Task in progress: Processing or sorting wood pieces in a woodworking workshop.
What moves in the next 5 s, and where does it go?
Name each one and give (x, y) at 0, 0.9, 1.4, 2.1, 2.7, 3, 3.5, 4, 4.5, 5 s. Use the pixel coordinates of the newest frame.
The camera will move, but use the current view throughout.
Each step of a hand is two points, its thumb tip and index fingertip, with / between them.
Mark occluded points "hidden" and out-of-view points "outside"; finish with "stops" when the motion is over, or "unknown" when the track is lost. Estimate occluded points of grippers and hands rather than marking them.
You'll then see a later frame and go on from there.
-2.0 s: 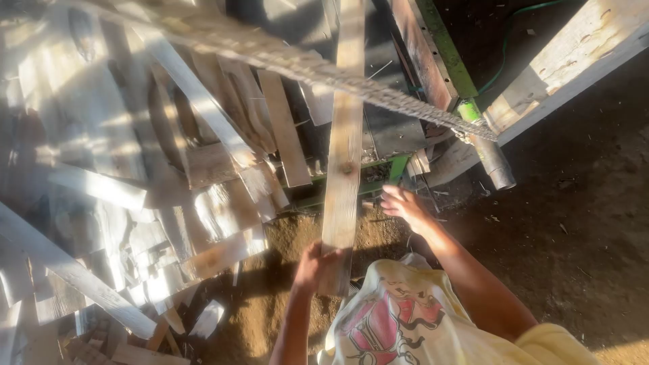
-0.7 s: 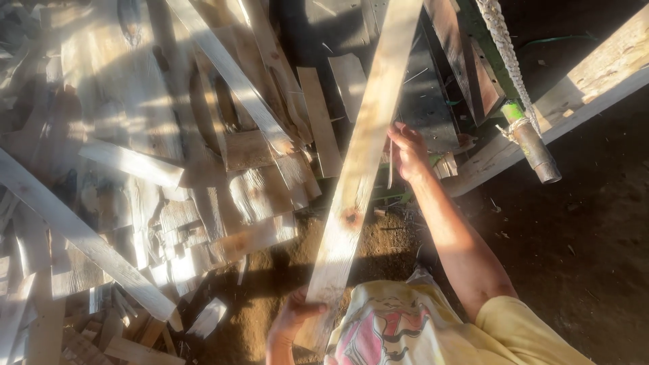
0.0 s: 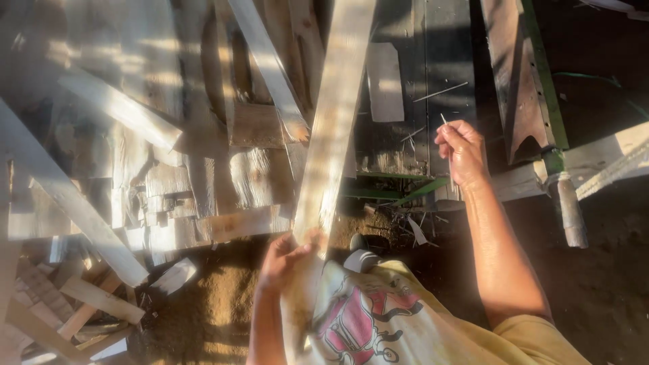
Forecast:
long pale veneer strip with a round knot: (329, 142) (291, 82) (301, 76) (234, 47) (203, 38) (150, 48) (63, 103) (20, 125) (11, 125) (56, 101)
long plain veneer strip: (63, 198) (63, 198) (63, 198) (63, 198) (63, 198) (63, 198) (63, 198) (63, 198) outside outside
left hand: (309, 246)/(308, 242) (264, 160)/(256, 164) (253, 162)/(268, 158) (224, 122)/(226, 114) (197, 35)/(198, 38) outside (92, 161)/(71, 142) (85, 231)/(60, 248) (93, 217)/(91, 214) (124, 177)/(149, 168)
right hand: (438, 128)/(438, 134) (315, 99)/(312, 100) (321, 102)/(320, 108) (359, 142)/(358, 140) (241, 195)/(243, 177) (226, 193)/(226, 185) (188, 222)/(178, 212) (267, 125)/(277, 102) (204, 162)/(208, 145) (179, 198)/(176, 171)

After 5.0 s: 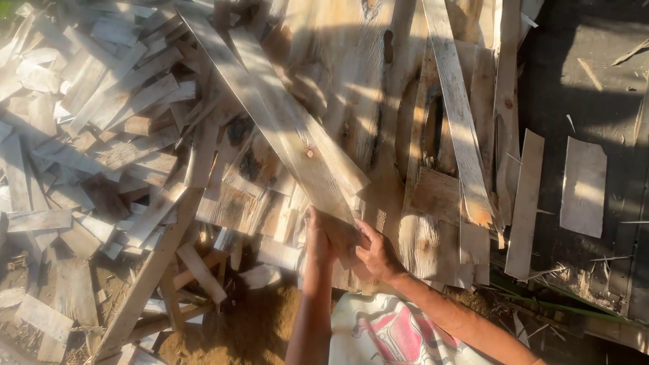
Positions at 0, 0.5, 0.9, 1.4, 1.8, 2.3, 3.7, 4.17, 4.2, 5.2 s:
long pale veneer strip with a round knot: (296, 137) (386, 119) (420, 133) (390, 127) (356, 106) (360, 118) stops
long plain veneer strip: (259, 112) (352, 111) (368, 129) (365, 124) (349, 120) (351, 126) stops
long veneer strip with a ragged orange end: (453, 96) (453, 96) (453, 96) (453, 96) (455, 88) (447, 99) (481, 188) (489, 190) (485, 186) (372, 111)
left hand: (311, 208)/(331, 205) (364, 185)/(373, 186) (369, 205)/(376, 194) (366, 194)/(380, 196) (375, 208)/(359, 196) (453, 147)/(454, 147) (598, 223)/(591, 217) (597, 226)/(594, 221) (594, 228)/(593, 224) (398, 198)/(363, 176)
right hand: (356, 246)/(357, 219) (401, 230)/(403, 217) (437, 229)/(440, 214) (406, 232)/(412, 212) (459, 201)/(487, 181) (478, 253)/(483, 242) outside outside outside (504, 248)/(522, 227)

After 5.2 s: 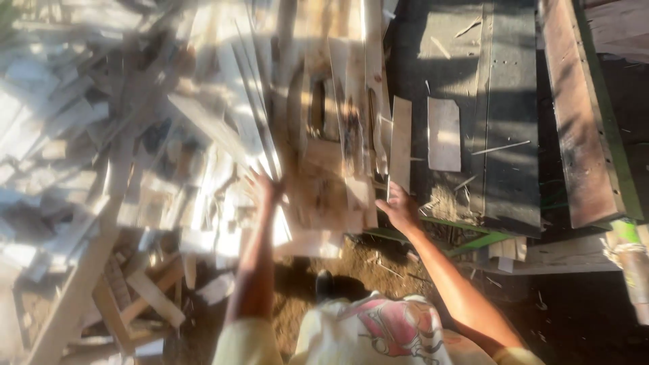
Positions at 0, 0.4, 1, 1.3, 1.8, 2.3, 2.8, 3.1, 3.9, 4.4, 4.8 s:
veneer strip with a dark forked end: (351, 112) (344, 124) (371, 169) (430, 206) (467, 172) (485, 163) (467, 154) (427, 201) (357, 145) (345, 117) (343, 107)
narrow tan rectangular veneer strip: (401, 144) (401, 144) (401, 144) (401, 144) (401, 144) (401, 144) (401, 144) (401, 144) (401, 144) (376, 122) (350, 142)
green cutter lever with rusty blade and pipe handle: (583, 117) (583, 117) (583, 117) (583, 117) (614, 131) outside (584, 144) (598, 131) (573, 149) stops
braided rope: hidden hidden outside outside (437, 223) (622, 258) (475, 263) (512, 166) outside stops
left hand: (287, 176)/(254, 163) (310, 174)/(305, 160) (329, 131)/(335, 133) (373, 171)/(372, 171) (434, 169)/(428, 162) (458, 164)/(451, 159) (450, 157)/(442, 153) (412, 184)/(404, 180) (363, 187)/(343, 170) (346, 181)/(331, 170) (342, 175)/(340, 177)
right hand: (378, 201)/(392, 182) (362, 161)/(367, 163) (465, 236)/(465, 232) (525, 263)/(529, 255) (609, 289)/(608, 277) outside (561, 294)/(570, 289) (624, 280)/(597, 275) (384, 209)/(397, 189) (383, 188)/(389, 172) (359, 199)/(365, 182)

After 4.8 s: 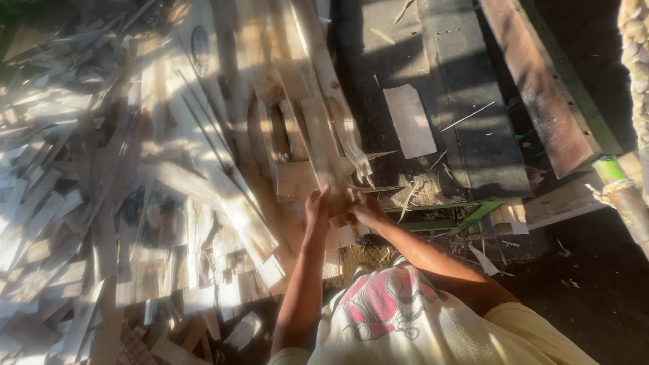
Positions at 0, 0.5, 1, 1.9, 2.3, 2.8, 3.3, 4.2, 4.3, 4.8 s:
long pale veneer strip with a round knot: (223, 157) (223, 157) (223, 157) (172, 134) (111, 123) (121, 154) outside hidden hidden hidden
veneer strip with a dark forked end: (304, 122) (224, 110) (200, 157) (197, 155) (163, 156) (153, 178) outside hidden hidden hidden
narrow tan rectangular veneer strip: (324, 152) (265, 167) (252, 200) (258, 186) (253, 199) (255, 217) (173, 266) outside stops
medium pale grained veneer strip: (188, 182) (188, 182) (188, 182) (188, 182) (188, 182) (188, 182) (188, 182) (188, 182) (188, 182) (171, 183)
left hand: (325, 187)/(325, 190) (288, 223)/(279, 214) (274, 232)/(240, 241) (254, 225)/(261, 234) (208, 230)/(227, 233) (195, 221)/(213, 219) (84, 304)/(94, 299) (198, 291)/(187, 283) (207, 278)/(200, 268) (191, 259)/(195, 252)
right hand: (348, 207)/(351, 187) (400, 158)/(418, 142) (375, 165)/(383, 146) (265, 225)/(264, 218) (250, 256)/(251, 239) (275, 268)/(279, 244) (190, 303)/(178, 278) (218, 227)/(213, 203) (219, 215)/(216, 193) (217, 191)/(222, 191)

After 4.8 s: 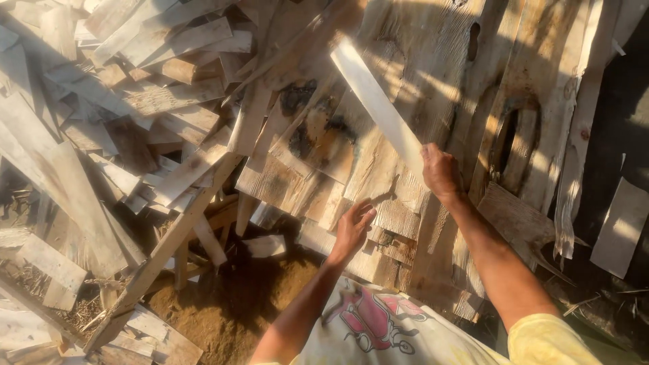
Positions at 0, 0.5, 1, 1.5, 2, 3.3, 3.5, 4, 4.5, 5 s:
short wide pale veneer piece: (621, 228) (621, 228) (621, 228) (621, 228) (632, 225) (505, 225) (497, 218) (449, 206) (464, 212) (611, 335)
medium pale grained veneer strip: (378, 106) (276, 187) hidden hidden hidden hidden hidden hidden hidden hidden
left hand: (374, 211)/(369, 199) (318, 233)/(316, 225) (182, 212)/(168, 198) (424, 257)/(426, 246) (412, 311)/(415, 304) (479, 254)/(483, 253) (464, 249)/(463, 248) (432, 233)/(432, 224) (438, 246)/(440, 241) (587, 325)/(590, 324)
right hand: (421, 153)/(422, 154) (339, 230)/(339, 210) (368, 229)/(371, 209) (581, 272)/(611, 274) (593, 255)/(600, 254) (506, 293)/(530, 284) (485, 280)/(490, 275) (499, 247)/(514, 233) (506, 247)/(496, 243) (587, 349)/(578, 342)

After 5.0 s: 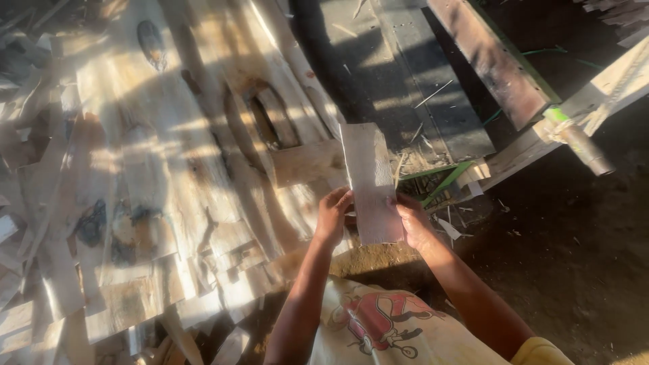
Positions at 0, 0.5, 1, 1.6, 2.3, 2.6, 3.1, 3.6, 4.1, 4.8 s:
short wide pale veneer piece: (371, 182) (472, 167) (460, 115) (457, 95) (450, 100) (433, 127) (304, 223) hidden hidden hidden
brown veneer piece with jagged prongs: (307, 162) (307, 162) (307, 162) (307, 162) (307, 162) (307, 162) (307, 162) (307, 162) (307, 162) (321, 170)
green cutter lever with rusty blade and pipe handle: (492, 61) (492, 61) (491, 50) (491, 64) (478, 73) (486, 58) stops
braided rope: (621, 91) (621, 91) (510, 141) (548, 148) (495, 199) (480, 166) hidden hidden hidden hidden
left hand: (350, 191)/(359, 187) (450, 196)/(444, 190) (454, 135)/(449, 136) (454, 117)/(445, 116) (445, 123)/(442, 119) (435, 149)/(425, 145) (334, 244)/(316, 239) (97, 306)/(89, 302) (287, 191)/(263, 181) (285, 184)/(285, 185)
right hand: (387, 201)/(385, 201) (481, 188)/(473, 185) (574, 158)/(565, 146) (552, 163)/(551, 146) (523, 184)/(527, 171) (536, 169)/(539, 163) (432, 194)/(425, 194) (364, 201)/(361, 191) (350, 172)/(338, 158) (361, 156)/(371, 160)

